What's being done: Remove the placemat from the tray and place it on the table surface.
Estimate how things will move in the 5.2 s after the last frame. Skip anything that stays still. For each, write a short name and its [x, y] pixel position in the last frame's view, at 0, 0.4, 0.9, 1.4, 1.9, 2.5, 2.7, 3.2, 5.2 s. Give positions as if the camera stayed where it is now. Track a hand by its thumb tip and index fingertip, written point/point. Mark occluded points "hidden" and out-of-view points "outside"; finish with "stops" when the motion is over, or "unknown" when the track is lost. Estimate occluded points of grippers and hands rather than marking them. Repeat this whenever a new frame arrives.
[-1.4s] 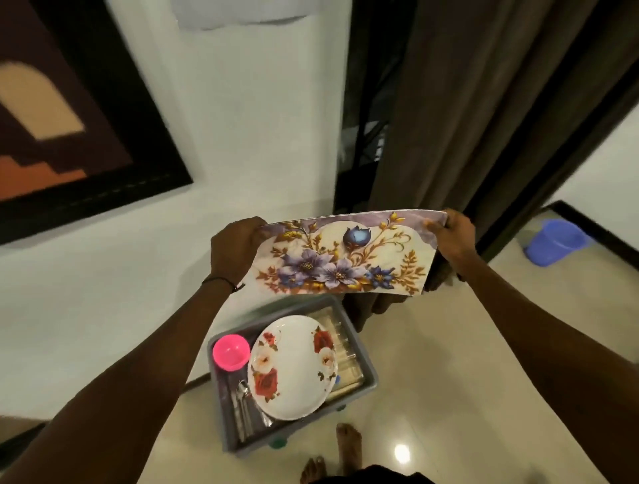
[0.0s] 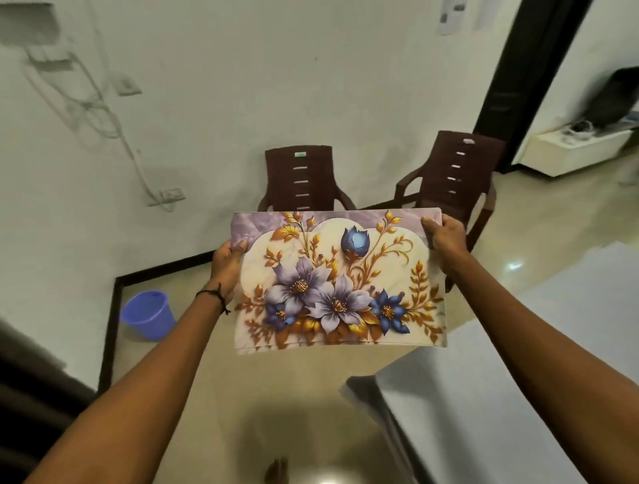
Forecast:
floral placemat: [339, 279] [355, 232] [439, 255] [482, 308] [471, 311] [484, 346] [481, 359] [491, 363] [518, 438]
left hand: [248, 242]/[252, 248] [296, 186]/[298, 190] [416, 187]/[413, 190] [486, 249]/[494, 241] [518, 268]/[526, 267] [539, 319]/[548, 317] [536, 332]/[546, 336] [540, 329]/[547, 339] [527, 332]/[556, 344]
right hand: [425, 218]/[419, 223] [439, 197]/[437, 209] [509, 281]/[512, 288] [532, 356]/[534, 391] [490, 361]/[483, 382] [470, 392]/[469, 405] [457, 402]/[456, 418] [454, 413]/[460, 437] [465, 445]/[472, 464]

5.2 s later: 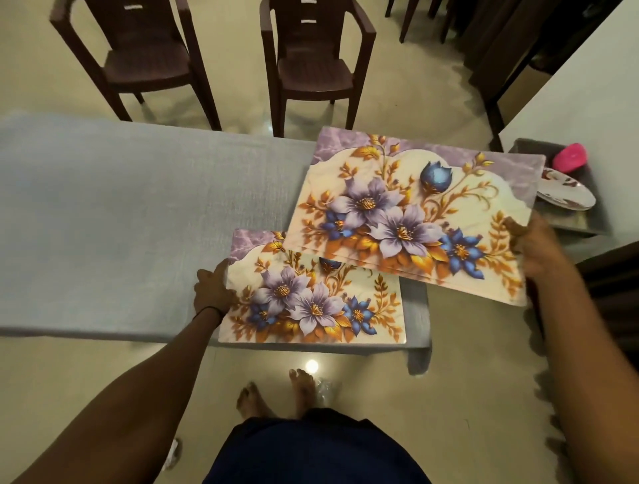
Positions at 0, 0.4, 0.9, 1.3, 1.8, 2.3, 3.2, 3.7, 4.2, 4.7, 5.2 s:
floral placemat: [414, 215] [341, 245] [321, 286] [295, 280] [287, 283] [274, 280] [217, 270] [238, 249] [172, 214] [77, 232] [53, 228]
floral placemat: [315, 289] [322, 320] hidden hidden hidden hidden [330, 284] [292, 301] stops
left hand: [238, 290]/[228, 265] [241, 282]/[230, 281] [232, 288]/[222, 282] [211, 280]/[206, 278] [194, 280]/[193, 278] [195, 277]/[181, 275] [136, 274]/[130, 272] [139, 267]/[149, 262] [83, 256]/[98, 252] outside/[2, 233] outside
right hand: [504, 214]/[504, 206] [420, 242]/[418, 236] [390, 274]/[395, 265] [371, 270]/[374, 265] [358, 271]/[365, 264] [344, 265]/[357, 264] [342, 262]/[350, 263] unknown

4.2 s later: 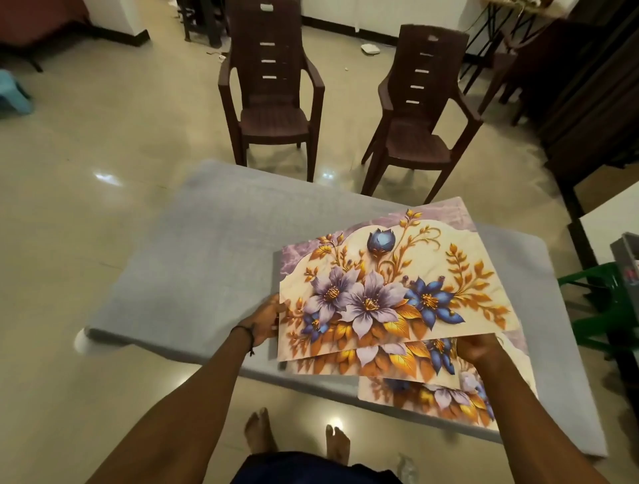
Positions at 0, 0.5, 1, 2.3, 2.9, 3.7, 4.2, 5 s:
floral placemat: [384, 279] [301, 282] [258, 270] [227, 269] [231, 268] [255, 256] [236, 261] [221, 261]
floral placemat: hidden hidden hidden [208, 328] [197, 325] [169, 303] [191, 311] [188, 321]
left hand: [289, 302]/[294, 298] [228, 292]/[224, 270] [162, 273]/[168, 271] [140, 274]/[132, 268] [127, 272]/[131, 261] [132, 281]/[141, 266] [144, 288]/[137, 270] [137, 287]/[131, 277]
right hand: [456, 300]/[430, 302] [401, 286]/[376, 297] [323, 290]/[327, 288] [281, 285]/[294, 290] [290, 289]/[298, 292] [303, 271]/[322, 275] [276, 289]/[298, 290] [278, 276]/[291, 276]

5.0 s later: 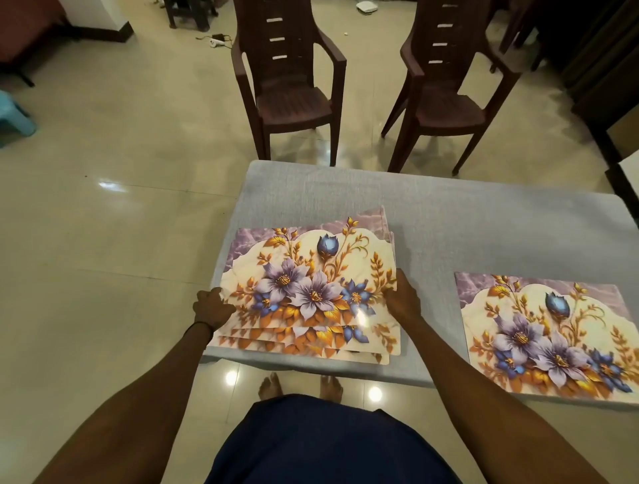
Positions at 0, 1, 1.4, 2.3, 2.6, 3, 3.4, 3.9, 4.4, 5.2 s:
floral placemat: [313, 270] [156, 258] [114, 241] [193, 130] [220, 123] [265, 145] [297, 171] [308, 187] [302, 187] [304, 190]
floral placemat: [290, 334] [301, 299] stops
left hand: [239, 309]/[222, 297] [65, 315]/[64, 308] [11, 285]/[21, 281] [128, 127]/[127, 129] [177, 99]/[177, 99] [253, 102]/[250, 103] [315, 124]/[317, 124] [370, 161]/[370, 164] [379, 173]/[384, 184] [383, 188]/[384, 190]
right hand: [379, 279]/[387, 275] [244, 270]/[248, 256] [193, 243]/[196, 237] [234, 166]/[240, 164] [241, 166]/[247, 164] [265, 197]/[265, 196] [252, 213]/[259, 215] [249, 195]/[249, 202] [246, 173]/[243, 189] [253, 174]/[242, 180]

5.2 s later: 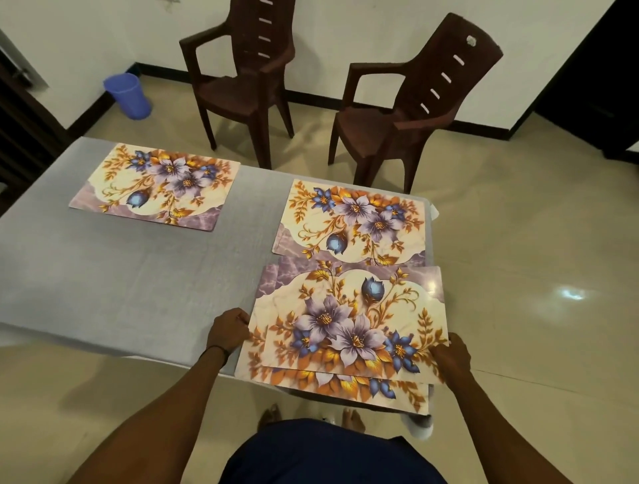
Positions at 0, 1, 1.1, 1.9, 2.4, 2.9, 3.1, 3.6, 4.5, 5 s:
floral placemat: [355, 318] [306, 309] [303, 306] [300, 301] [301, 299] [284, 324] [266, 342] [215, 363] [41, 325] [18, 268]
floral placemat: [329, 379] [277, 367] [275, 365] [272, 358] [276, 358] [298, 328] [306, 316] stops
left hand: [248, 333]/[249, 326] [193, 320]/[198, 315] [187, 318]/[193, 315] [196, 319]/[196, 310] [204, 317]/[204, 303] [206, 312]/[198, 325] [188, 327]/[185, 326] [120, 354]/[118, 352] outside outside
right hand: [424, 338]/[435, 341] [379, 334]/[385, 331] [375, 333]/[382, 330] [373, 326]/[381, 322] [367, 319]/[378, 318] [362, 347]/[364, 347] [336, 363]/[345, 361] [304, 382]/[310, 365] [163, 341]/[161, 338] [125, 288]/[127, 286]

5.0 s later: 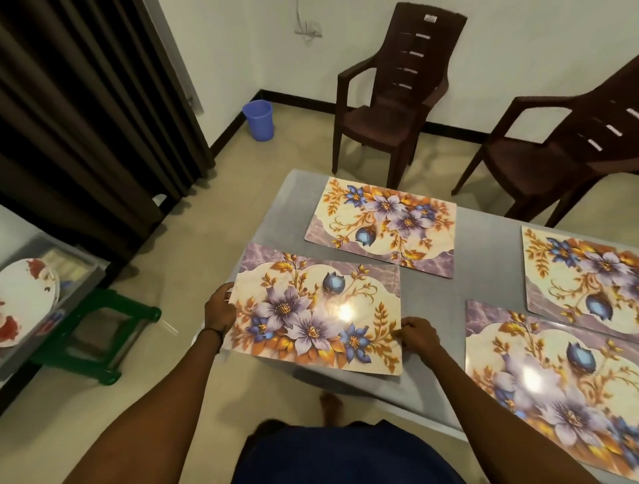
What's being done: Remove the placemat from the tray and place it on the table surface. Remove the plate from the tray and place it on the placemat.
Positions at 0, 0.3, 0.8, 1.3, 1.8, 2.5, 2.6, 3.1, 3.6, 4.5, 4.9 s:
floral placemat: [316, 308] [308, 300] [301, 298] [301, 296] [301, 296] [303, 297] [301, 298] [305, 298] [305, 298] hidden hidden
left hand: [231, 310]/[236, 290] [241, 297]/[238, 282] [236, 295]/[234, 281] [243, 318]/[240, 272] [236, 329]/[246, 273] [237, 292]/[239, 276] [235, 286]/[237, 276] [138, 310]/[144, 313] outside outside outside
right hand: [392, 335]/[394, 333] [381, 336]/[388, 331] [374, 339]/[386, 334] [355, 343]/[383, 338] [348, 368]/[382, 328] [361, 326]/[378, 317] [359, 311]/[367, 308] [245, 270]/[240, 268] [83, 287]/[86, 291] [18, 259]/[31, 257] [40, 273]/[51, 263]

